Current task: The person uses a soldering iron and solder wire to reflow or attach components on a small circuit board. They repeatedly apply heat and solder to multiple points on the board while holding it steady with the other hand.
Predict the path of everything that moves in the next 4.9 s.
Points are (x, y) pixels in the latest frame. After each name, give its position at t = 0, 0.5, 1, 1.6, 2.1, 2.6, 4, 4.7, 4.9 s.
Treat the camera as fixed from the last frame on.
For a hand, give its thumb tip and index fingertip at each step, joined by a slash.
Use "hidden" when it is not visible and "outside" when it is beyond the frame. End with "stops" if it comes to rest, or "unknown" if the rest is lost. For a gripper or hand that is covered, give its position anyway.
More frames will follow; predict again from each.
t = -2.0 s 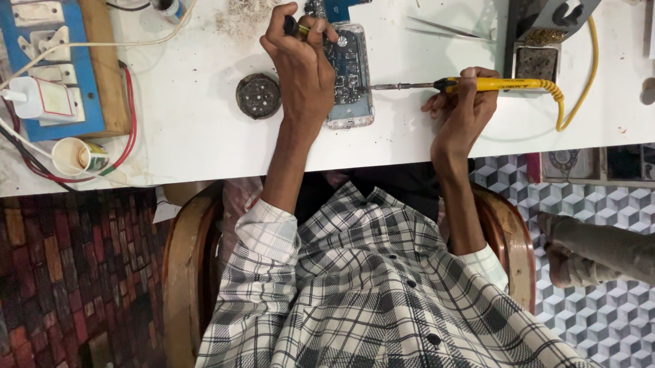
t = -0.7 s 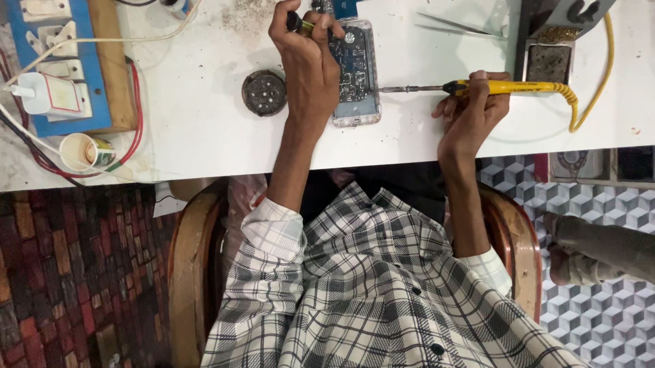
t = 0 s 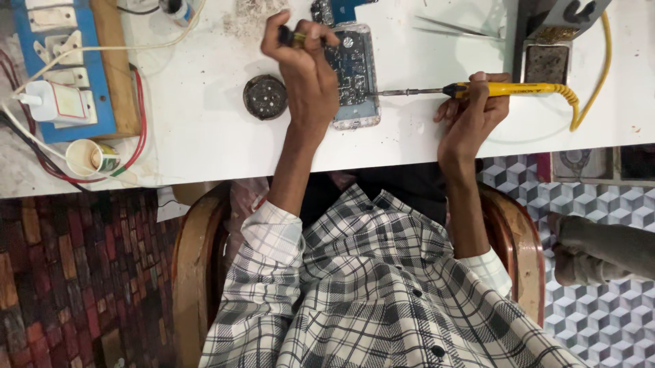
yellow soldering iron: (479, 90) (495, 87) (498, 90) (501, 97) (491, 90) (482, 73) (500, 80) (488, 78) (485, 76)
small black and yellow-green screwdriver: (297, 39) (327, 24) (311, 9) (327, 4) (324, 29) (312, 20) (313, 45) (329, 55) (330, 56)
opened phone with circuit board: (354, 77) (367, 72) (368, 72) (368, 78) (366, 79) (366, 79) (364, 75) (358, 72) (358, 71)
left hand: (312, 34)/(294, 18) (347, 20)/(331, 2) (326, 3)/outside outside (335, 28)/outside (323, 20)/outside (332, 44)/(299, 1) (349, 57)/(328, 25) (347, 55)/(331, 28)
right hand: (481, 74)/(475, 85) (510, 73)/(496, 77) (512, 76)/(495, 82) (515, 83)/(495, 91) (501, 74)/(487, 83) (486, 57)/(474, 65) (501, 64)/(485, 68) (493, 57)/(469, 73) (490, 56)/(467, 71)

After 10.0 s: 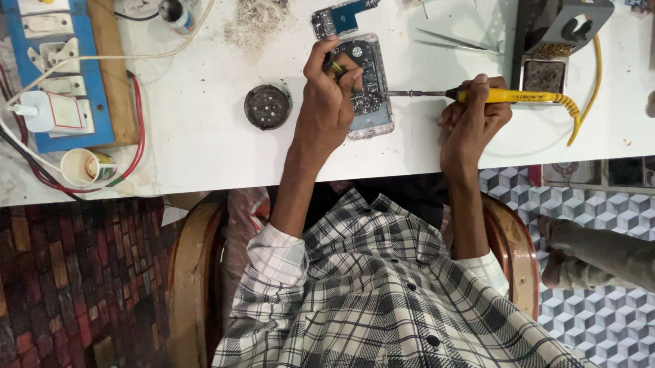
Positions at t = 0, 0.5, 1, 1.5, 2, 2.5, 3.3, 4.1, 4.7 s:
yellow soldering iron: (481, 95) (496, 89) (502, 94) (502, 94) (503, 95) (507, 102) (495, 95) (483, 94) (481, 93)
small black and yellow-green screwdriver: (336, 67) (330, 68) (347, 91) (344, 97) (321, 77) (328, 55) (323, 35) (326, 37) (323, 31)
left hand: (351, 71)/(333, 39) (346, 69)/(326, 39) (364, 94)/(348, 54) (362, 104)/(349, 68) (341, 80)/(322, 39) (345, 56)/(325, 11) (337, 31)/outside stops
right hand: (486, 75)/(468, 93) (509, 82)/(483, 75) (515, 90)/(490, 81) (513, 85)/(487, 82) (515, 90)/(489, 84) (517, 91)/(496, 91) (502, 80)/(482, 84) (487, 79)/(466, 85) (486, 75)/(465, 86)

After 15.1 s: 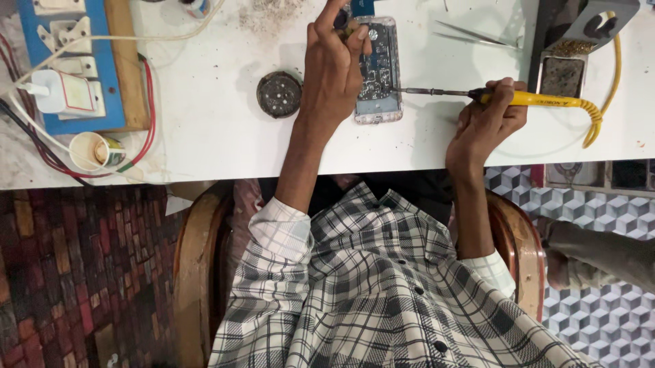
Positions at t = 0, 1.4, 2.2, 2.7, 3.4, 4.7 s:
right hand: (512, 80)/(492, 94) (500, 73)/(479, 86) (500, 73)/(479, 88) (507, 78)/(483, 90) (505, 73)/(484, 91) (521, 74)/(496, 81)

